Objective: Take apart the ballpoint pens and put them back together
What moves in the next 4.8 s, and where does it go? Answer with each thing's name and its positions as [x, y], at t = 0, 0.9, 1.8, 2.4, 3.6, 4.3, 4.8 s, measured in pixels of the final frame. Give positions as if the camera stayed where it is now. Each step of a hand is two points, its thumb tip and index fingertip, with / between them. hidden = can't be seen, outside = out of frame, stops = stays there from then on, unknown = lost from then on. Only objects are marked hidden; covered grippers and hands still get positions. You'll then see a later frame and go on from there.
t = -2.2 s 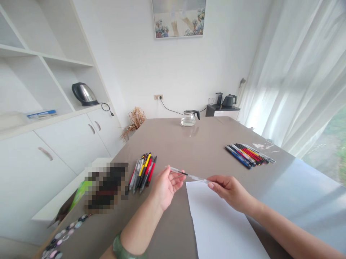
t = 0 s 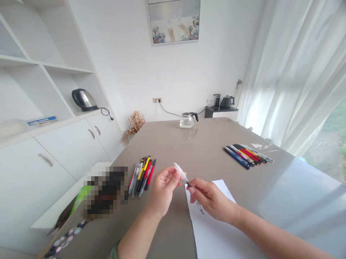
clear pen barrel: [198, 204] [199, 198] [207, 188] [206, 189] [202, 192] [192, 196] [192, 194]
white pen grip section: [180, 170] [166, 163] [173, 168] [172, 168] hidden [172, 171] [172, 171]
black ink refill: [189, 185] [192, 177] [202, 167] [201, 167] [200, 168] [198, 172] [199, 176]
black pen push button: [203, 212] [203, 209] [209, 199] [208, 199] [203, 203] [189, 207] [186, 206]
left hand: [180, 173]/[182, 172] [167, 165]/[167, 162] [176, 170]/[173, 170] [175, 171]/[172, 172] [182, 170]/[183, 170] [196, 175]/[200, 185] [197, 178]/[200, 184]
right hand: [193, 189]/[192, 199] [195, 182]/[193, 190] [204, 171]/[200, 177] [203, 172]/[199, 178] [202, 172]/[198, 178] [199, 179]/[195, 182] [205, 169]/[204, 173]

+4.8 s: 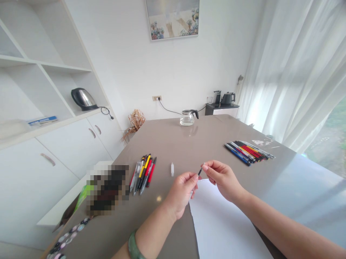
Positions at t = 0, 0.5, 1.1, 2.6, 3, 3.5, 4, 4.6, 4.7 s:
clear pen barrel: [192, 191] [184, 188] [170, 180] [183, 189] [173, 176] [177, 179] [187, 170] [199, 158] [199, 158]
black ink refill: [200, 173] [183, 164] [165, 158] [202, 157] [194, 167] stops
black pen push button: [186, 203] [184, 201] [173, 191] [180, 202] [174, 189] [178, 189] [192, 177] [206, 163] [206, 163]
left hand: [198, 175]/[201, 181] [185, 167]/[187, 171] [168, 161]/[170, 163] [187, 169]/[191, 174] [171, 161]/[176, 160] [177, 164]/[179, 162] [189, 172]/[188, 168] [178, 162]/[187, 165] [180, 163]/[188, 166]
right hand: [206, 166]/[204, 170] [207, 162]/[208, 168] [184, 169]/[185, 169] [206, 151]/[205, 156] [194, 164]/[196, 167] [192, 164]/[193, 167] [194, 159]/[194, 167] [209, 164]/[210, 165] [208, 164]/[209, 166]

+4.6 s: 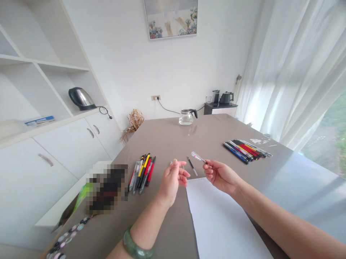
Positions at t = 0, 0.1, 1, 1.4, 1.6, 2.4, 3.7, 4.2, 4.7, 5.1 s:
clear pen barrel: [197, 156] [198, 156] [196, 173] [189, 166] [180, 164] [181, 163] [199, 154] [194, 177] [190, 174] [188, 171]
black pen push button: [205, 162] [205, 161] [202, 169] [200, 163] [202, 164] [197, 164] [201, 163] stops
left hand: [177, 161]/[186, 163] [179, 162]/[187, 165] [194, 176]/[197, 182] [189, 170]/[192, 174] [182, 165]/[184, 168] [183, 166]/[185, 171] [181, 162]/[189, 166] [194, 175]/[197, 180] [190, 171]/[190, 173] [187, 168]/[187, 168]
right hand: [207, 163]/[208, 164] [207, 163]/[208, 164] [203, 166]/[200, 170] [206, 164]/[203, 165] [206, 164]/[205, 165] [201, 166]/[199, 167] [208, 157]/[208, 160] [202, 166]/[200, 170] [199, 172]/[198, 175] [201, 171]/[198, 172]

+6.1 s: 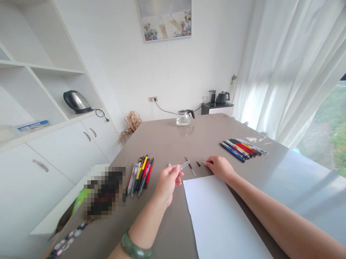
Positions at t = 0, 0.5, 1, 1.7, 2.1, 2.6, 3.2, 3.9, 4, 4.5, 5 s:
clear pen barrel: [184, 166] [184, 166] [185, 167] [190, 172] [204, 163] [214, 157] [214, 157] [216, 159] stops
left hand: [180, 167]/[183, 167] [180, 167]/[183, 168] [181, 167]/[184, 168] [190, 171]/[193, 174] [208, 208]/[210, 191] unknown
right hand: [207, 164]/[207, 166] [207, 164]/[208, 166] [207, 164]/[208, 166] [192, 170]/[191, 173] [217, 151]/[217, 146] [215, 159]/[218, 161] [215, 158]/[218, 161] [213, 162]/[218, 168] [210, 183]/[216, 185] [213, 202]/[218, 197] [214, 203]/[219, 197]

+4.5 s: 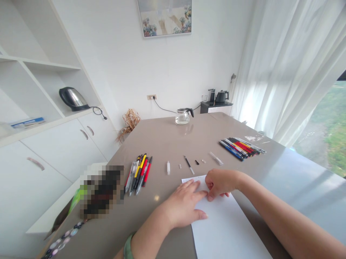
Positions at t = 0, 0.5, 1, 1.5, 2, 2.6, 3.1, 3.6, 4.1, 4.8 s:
clear pen barrel: [216, 158] [216, 158] [216, 158] [214, 157] [213, 155] [214, 156] [212, 150] [193, 178] [189, 168] [190, 168]
left hand: [208, 220]/[209, 196] [206, 216]/[202, 201] [205, 216]/[205, 197] [205, 216]/[205, 197] [205, 216]/[203, 199] [205, 216]/[203, 198] [205, 215]/[204, 198] [199, 184]/[200, 176] [193, 177]/[194, 177] [192, 177]/[194, 179]
right hand: [212, 201]/[216, 195] [212, 201]/[218, 195] [212, 201]/[217, 195] [211, 164]/[214, 169] [215, 157]/[220, 159] [215, 159]/[219, 161] [212, 153]/[214, 155] [197, 179]/[198, 175] [212, 155]/[210, 156] unknown

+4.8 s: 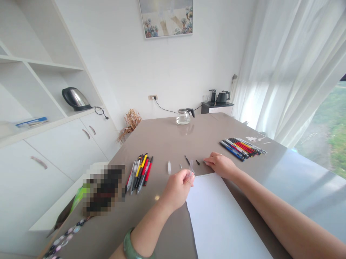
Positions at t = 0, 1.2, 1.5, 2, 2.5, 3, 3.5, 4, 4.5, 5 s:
small white click cam: hidden [207, 160] [202, 150] [198, 162] [196, 164] [197, 163] hidden hidden hidden hidden

